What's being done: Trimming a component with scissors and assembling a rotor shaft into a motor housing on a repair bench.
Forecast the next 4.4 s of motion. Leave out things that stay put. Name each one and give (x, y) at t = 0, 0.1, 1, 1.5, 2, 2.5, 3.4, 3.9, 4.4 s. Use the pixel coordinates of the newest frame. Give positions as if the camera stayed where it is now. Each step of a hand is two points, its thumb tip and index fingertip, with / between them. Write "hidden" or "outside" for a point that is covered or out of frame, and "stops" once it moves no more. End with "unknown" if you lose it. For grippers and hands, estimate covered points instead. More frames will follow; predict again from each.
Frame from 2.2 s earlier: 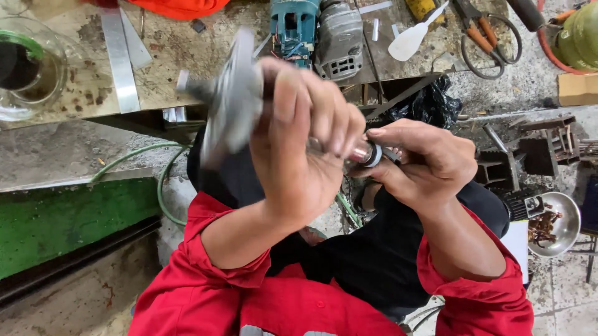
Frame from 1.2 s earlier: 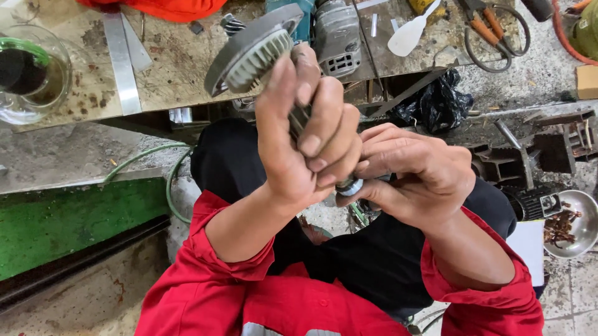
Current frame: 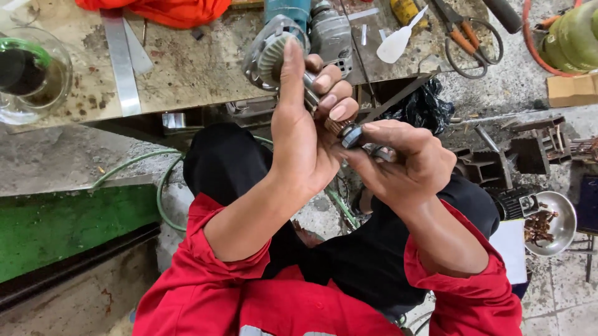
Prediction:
motor rotor with fan and gray end plate: (306, 90) (302, 89) (273, 106) (411, 121) (443, 115) (417, 142) (454, 108) (523, 178) (433, 230)
teal motor housing: (288, 13) (288, 13) (288, 13) (288, 13) (288, 13) (288, 13) outside (350, 148) (375, 197)
left hand: (286, 49)/(313, 67) (276, 55)/(303, 69) (300, 90)/(324, 130) (389, 145)/(392, 89) (348, 142)/(345, 101) (364, 169)/(357, 137) outside (377, 176)/(347, 87) (399, 218)/(386, 139)
right hand: (341, 153)/(375, 130) (342, 153)/(376, 124) (354, 158)/(373, 130) (390, 187)/(465, 29) (499, 157)/(473, 80) (469, 127)/(430, 110) (510, 135)/(477, 94) (588, 261)/outside (407, 284)/(469, 177)

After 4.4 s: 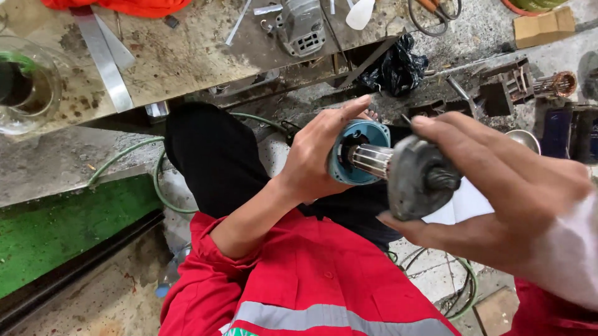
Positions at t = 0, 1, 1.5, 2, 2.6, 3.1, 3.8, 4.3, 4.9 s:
motor rotor with fan and gray end plate: (400, 170) (387, 142) (394, 144) (385, 138) (368, 33) (358, 108) (334, 139) (325, 127) (331, 132)
teal motor housing: (356, 152) (353, 145) (357, 146) (355, 139) (360, 108) (352, 156) (329, 144) hidden hidden
left hand: (377, 166)/(360, 102) (382, 171)/(364, 92) (389, 171)/(371, 94) (377, 176)/(363, 84) (387, 48)/(361, 7) (377, 152)/(353, 53) (355, 178)/(333, 101) (351, 161)/(327, 89) (351, 163)/(332, 99)
right hand: (384, 213)/(422, 126) (371, 177)/(389, 95) (380, 181)/(387, 99) (368, 181)/(385, 91) (403, 65)/(392, 1) (385, 155)/(379, 115) (400, 49)/(413, 13) unknown

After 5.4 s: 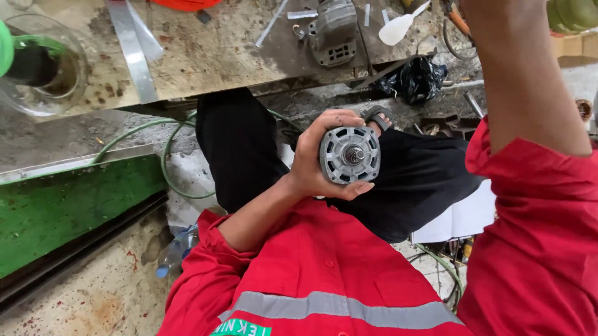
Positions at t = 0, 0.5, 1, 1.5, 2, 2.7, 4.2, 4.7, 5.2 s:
motor rotor with fan and gray end plate: (351, 155) (344, 147) (349, 146) (350, 148) (348, 151) (347, 144) (336, 149) (353, 154) (364, 163)
steel hammer with dark handle: hidden hidden (403, 156) (419, 158) (409, 157) (467, 166) outside (487, 6) (471, 33)
left hand: (368, 184)/(354, 123) (362, 174)/(343, 116) (376, 174)/(361, 114) (373, 172)/(359, 115) (371, 173)/(357, 119) (363, 167)/(349, 114) (350, 173)/(342, 121) (365, 179)/(360, 124) (377, 193)/(379, 133)
right hand: outside/(545, 32) outside/(535, 26) (432, 181)/(427, 177) (443, 185)/(438, 175) (438, 183)/(430, 185) (471, 191)/(457, 184) outside unknown

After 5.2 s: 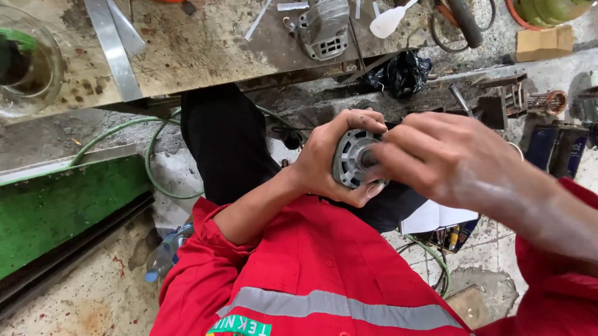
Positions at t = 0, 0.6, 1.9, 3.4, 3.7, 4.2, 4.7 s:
motor rotor with fan and gray end plate: (362, 159) (364, 162) (371, 182) (368, 160) (370, 159) (366, 162) (372, 166)
teal motor housing: (336, 162) (337, 164) (339, 178) (343, 160) (341, 159) (339, 161) (343, 165)
left hand: (376, 188)/(376, 127) (377, 189)/(376, 133) (370, 208)/(369, 170) (383, 188)/(382, 133) (384, 188)/(379, 129) (384, 199)/(378, 132) (381, 194)/(376, 101)
right hand: (378, 177)/(382, 156) (374, 170)/(388, 155) (372, 229)/(349, 159) (388, 168)/(382, 159) (367, 177)/(388, 157) (390, 176)/(368, 163) (362, 204)/(371, 128)

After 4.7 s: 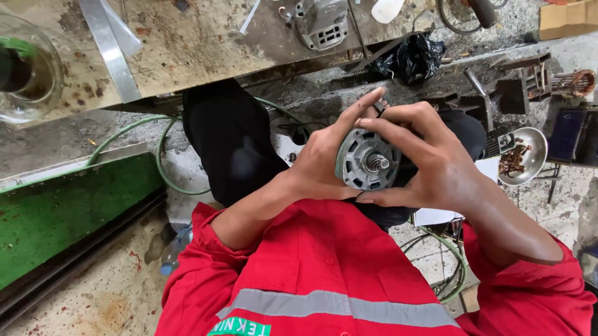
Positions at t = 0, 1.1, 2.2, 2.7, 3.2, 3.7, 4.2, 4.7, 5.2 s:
motor rotor with fan and gray end plate: (371, 161) (376, 161) (373, 123) (357, 109) (357, 138) (349, 119) (338, 138) (348, 142) (354, 148)
teal motor housing: (341, 161) (343, 161) (363, 138) (348, 155) hidden hidden hidden hidden hidden
steel hammer with dark handle: (482, 10) (482, 10) (482, 10) (482, 10) (442, 68) (409, 115) outside outside (472, 9)
left hand: (382, 190)/(373, 91) (379, 198)/(365, 75) (359, 159)/(389, 70) (360, 135)/(369, 76) (371, 165)/(357, 104) (365, 144)/(351, 86) (350, 164)/(336, 105) (361, 170)/(348, 108) (370, 178)/(362, 114)
right hand: (362, 200)/(369, 121) (370, 207)/(361, 122) (364, 174)/(405, 111) (420, 102)/(411, 71) unknown

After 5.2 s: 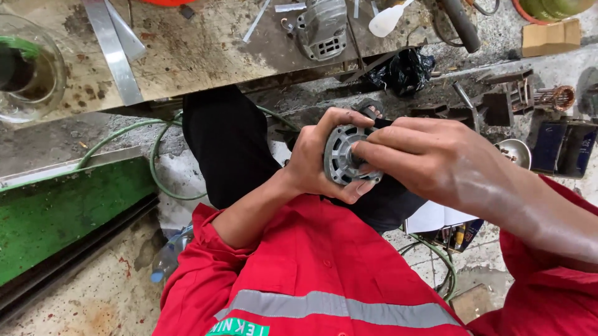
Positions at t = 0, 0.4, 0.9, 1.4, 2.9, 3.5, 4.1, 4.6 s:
motor rotor with fan and gray end plate: (353, 155) (356, 162) (360, 167) (361, 167) (371, 183) (364, 167) (364, 179) (368, 192)
teal motor housing: hidden (333, 162) (335, 168) (338, 168) (339, 184) (336, 168) (333, 179) (335, 192)
left hand: (368, 183)/(361, 123) (370, 189)/(366, 128) (372, 194)/(370, 136) (374, 196)/(373, 138) (371, 214)/(388, 154) (377, 202)/(379, 141) (366, 208)/(384, 152) (373, 225)/(388, 165)
right hand: (368, 168)/(361, 152) (374, 161)/(371, 159) (368, 170)/(386, 163) (365, 172)/(390, 168) (376, 213)/(346, 160) (376, 177)/(372, 162) (388, 206)/(366, 122) (394, 222)/(375, 143)

